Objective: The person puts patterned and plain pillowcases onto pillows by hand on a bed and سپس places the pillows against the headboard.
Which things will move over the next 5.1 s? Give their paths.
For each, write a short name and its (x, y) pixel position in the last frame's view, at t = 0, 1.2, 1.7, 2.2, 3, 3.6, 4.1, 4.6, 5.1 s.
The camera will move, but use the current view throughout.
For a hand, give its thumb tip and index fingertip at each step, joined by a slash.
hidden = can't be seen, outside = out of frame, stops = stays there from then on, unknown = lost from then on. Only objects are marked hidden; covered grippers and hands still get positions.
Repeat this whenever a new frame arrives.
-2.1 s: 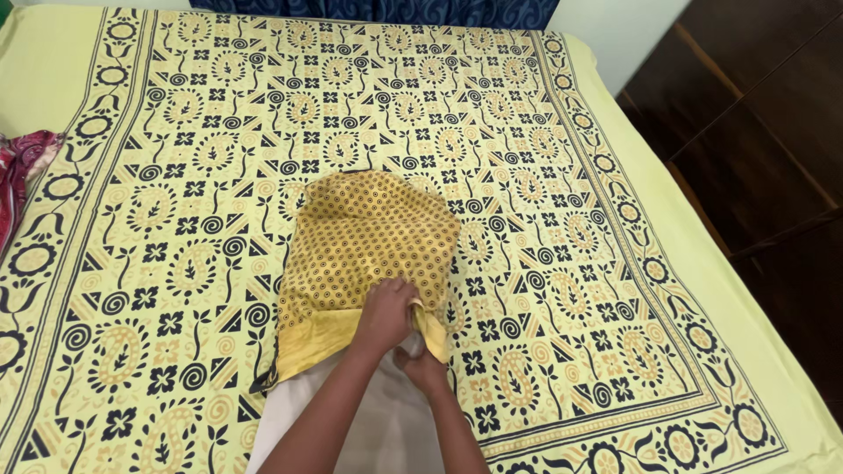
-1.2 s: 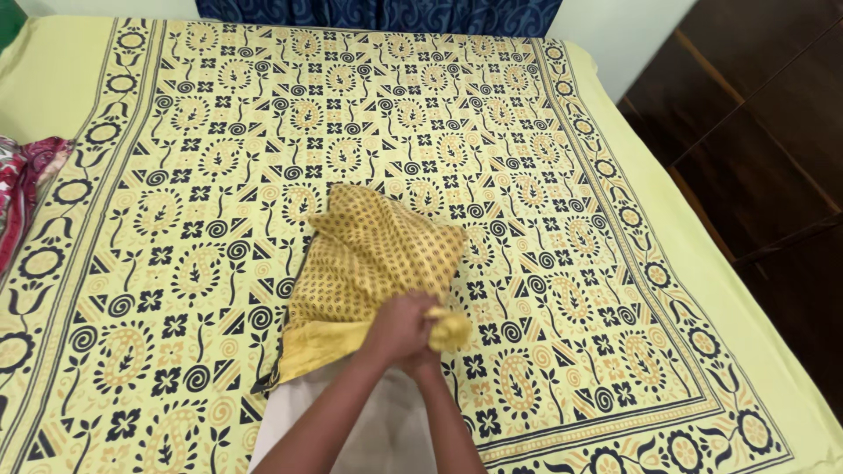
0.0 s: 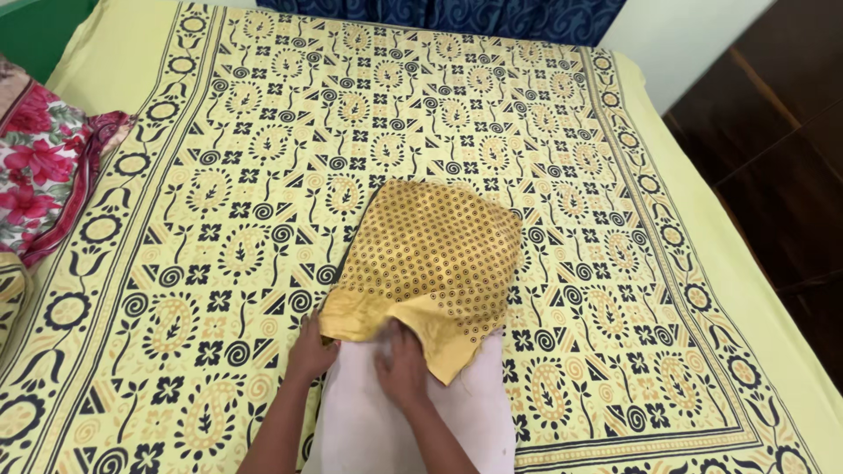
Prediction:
yellow and black patterned pillowcase: (428, 270) (430, 271) (433, 270) (437, 265) (411, 284) (385, 284) (391, 293) (390, 311) (404, 314)
white pillow: (402, 411) (419, 405) (422, 405) (390, 381) (388, 408) (378, 413) (351, 410) (362, 418) (361, 417)
left hand: (338, 342)/(314, 308) (343, 339)/(342, 329) (353, 340)/(351, 329) (350, 344)/(353, 341) (302, 376)/(309, 341) (431, 341)/(443, 312) (477, 353)/(472, 346) (329, 375)/(280, 325) (316, 338)/(316, 336)
right hand: (376, 354)/(396, 321) (348, 348)/(382, 321) (360, 335)/(372, 320) (390, 277)/(398, 274) (459, 351)/(473, 348) (415, 353)/(416, 346) (414, 350)/(417, 329) (450, 365)/(454, 351) (451, 321)/(448, 309)

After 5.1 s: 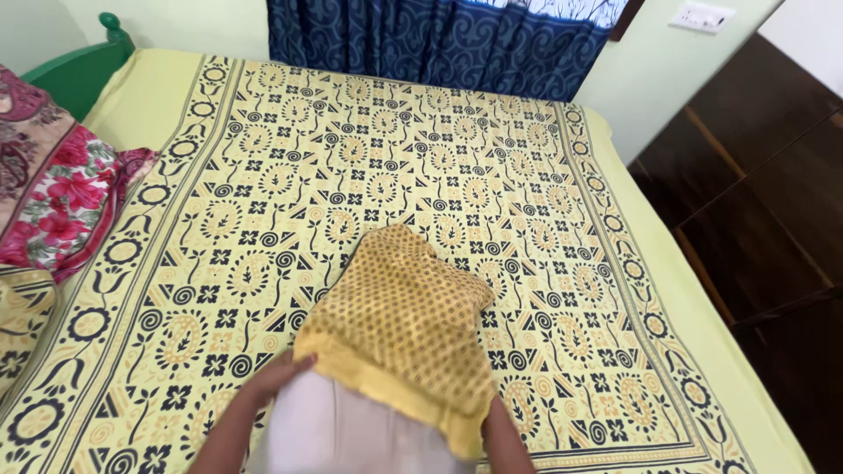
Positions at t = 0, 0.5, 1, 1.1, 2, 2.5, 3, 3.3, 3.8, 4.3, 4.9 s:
yellow and black patterned pillowcase: (398, 332) (439, 277) (365, 263) (363, 291) (360, 352) (350, 360) (347, 364) (359, 356) (363, 361) (357, 365) (355, 372)
white pillow: (358, 428) (380, 340) (356, 350) (361, 364) (299, 268) (318, 276) (324, 269) (319, 267) (325, 278) (320, 281) (312, 285)
left hand: (318, 354)/(317, 354) (248, 244)/(274, 245) (139, 268)/(186, 240) (169, 282)/(215, 252) (156, 247)/(104, 259) (201, 255)/(144, 259) (210, 253)/(158, 257) (216, 266)/(173, 266) (225, 270)/(184, 267) (223, 276)/(183, 272) (228, 288)/(189, 274)
right hand: (440, 338)/(438, 328) (503, 303)/(491, 286) (457, 328)/(440, 316) (431, 329)/(413, 319) (444, 284)/(424, 278) (431, 290)/(408, 296) (420, 333)/(433, 289) (465, 297)/(466, 279) (449, 310)/(482, 298) (424, 334)/(406, 309) (434, 301)/(448, 287)

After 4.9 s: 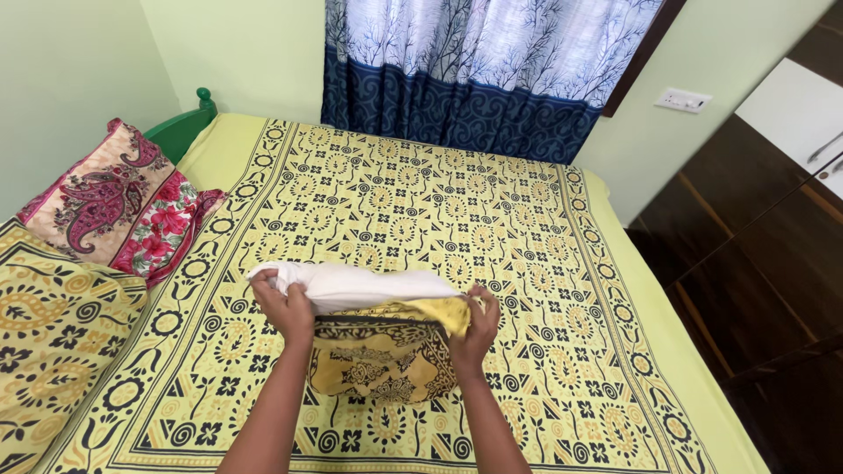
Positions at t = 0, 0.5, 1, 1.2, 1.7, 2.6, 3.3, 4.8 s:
yellow and black patterned pillowcase: (385, 353) (396, 355) (397, 357) (393, 355) (383, 340) (373, 354) (334, 342) (303, 360)
white pillow: (358, 287) (347, 284) (346, 285) (338, 285) (336, 262) hidden (389, 260) (400, 309)
left hand: (297, 286)/(273, 273) (359, 327)/(339, 306) (350, 348)/(353, 324) (343, 356)/(351, 320) (300, 283)/(292, 269) (281, 252)/(312, 239) (283, 348)/(264, 347) (303, 385)/(282, 360)
right hand: (446, 305)/(457, 295) (485, 290)/(476, 294) (492, 289)/(482, 296) (489, 286)/(480, 297) (497, 290)/(486, 291) (514, 247)/(501, 254) (417, 360)/(425, 349) (374, 385)/(373, 383)

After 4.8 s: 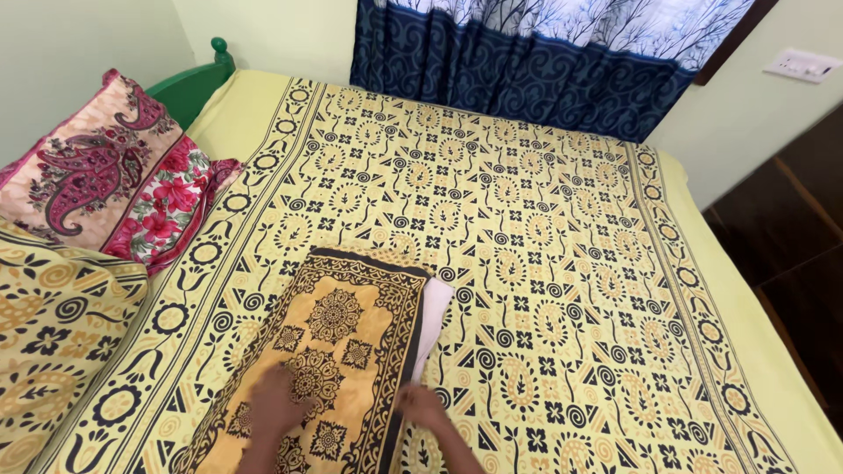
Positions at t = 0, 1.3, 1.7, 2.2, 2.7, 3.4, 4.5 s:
yellow and black patterned pillowcase: (316, 369) (326, 366) (336, 371) (336, 374) (334, 375) (339, 378) (335, 388)
left hand: (315, 401)/(291, 368) (397, 385)/(383, 340) (402, 392)/(390, 339) (404, 390)/(390, 341) (404, 392)/(390, 342) (335, 355)/(324, 336) (296, 364)/(268, 361)
right hand: (399, 404)/(397, 400) (449, 284)/(446, 285) (459, 294)/(454, 300) (464, 280)/(453, 286) (465, 294)/(470, 291) (461, 310)/(460, 307) (446, 322)/(466, 309)

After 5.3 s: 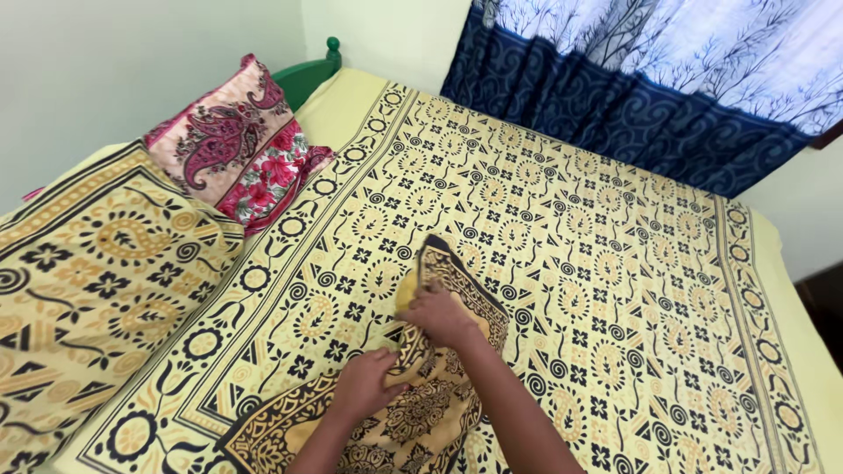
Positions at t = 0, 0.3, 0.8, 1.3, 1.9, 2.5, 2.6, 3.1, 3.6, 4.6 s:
yellow and black patterned pillowcase: (402, 392) (387, 412) (366, 407) (294, 407) (90, 384) (125, 301) (140, 280) (166, 212) (187, 217) (197, 222)
left hand: (407, 389)/(398, 352) (343, 436)/(331, 367) (307, 431)/(290, 395) (197, 423)/(179, 379) outside (13, 305)/outside (42, 282)/(8, 251) (124, 213)/(96, 200) (160, 240)/(144, 206) (160, 253)/(146, 213)
right hand: (431, 332)/(398, 318) (464, 339)/(449, 336) (486, 341)/(469, 331) (413, 360)/(410, 320) (269, 298)/(254, 261) (264, 216)/(245, 196) (269, 203)/(252, 181) (225, 146)/(263, 127) (175, 203)/(223, 188) (165, 215)/(218, 198)

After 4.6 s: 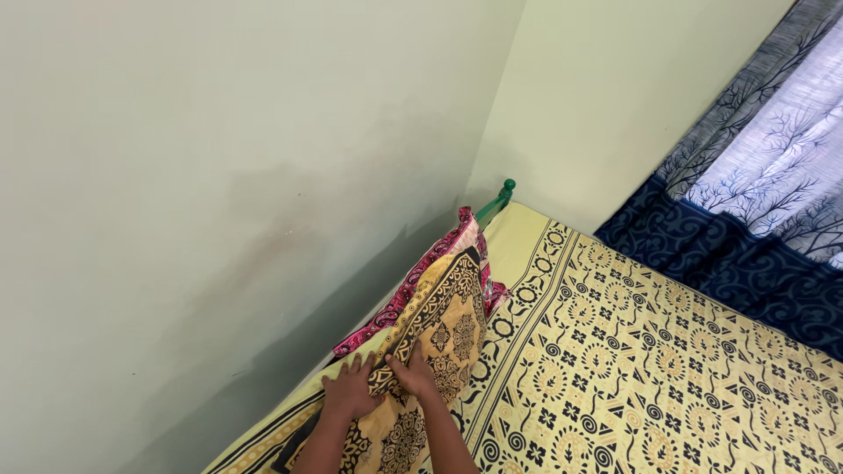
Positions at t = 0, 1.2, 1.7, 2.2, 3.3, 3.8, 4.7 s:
yellow and black patterned pillowcase: (411, 369) (429, 357) (437, 353) (434, 357) (433, 362) (433, 352) (467, 319)
left hand: (383, 401)/(371, 353) (409, 393)/(399, 329) (402, 395)/(400, 343) (400, 397)/(398, 348) (392, 392)/(405, 363) (435, 331)/(424, 321) (487, 309)/(493, 288)
right hand: (386, 357)/(422, 338) (410, 332)/(450, 321) (410, 341)/(443, 322) (406, 347)/(437, 326) (408, 368)/(436, 340) (408, 361)/(440, 345) (460, 347)/(488, 324)

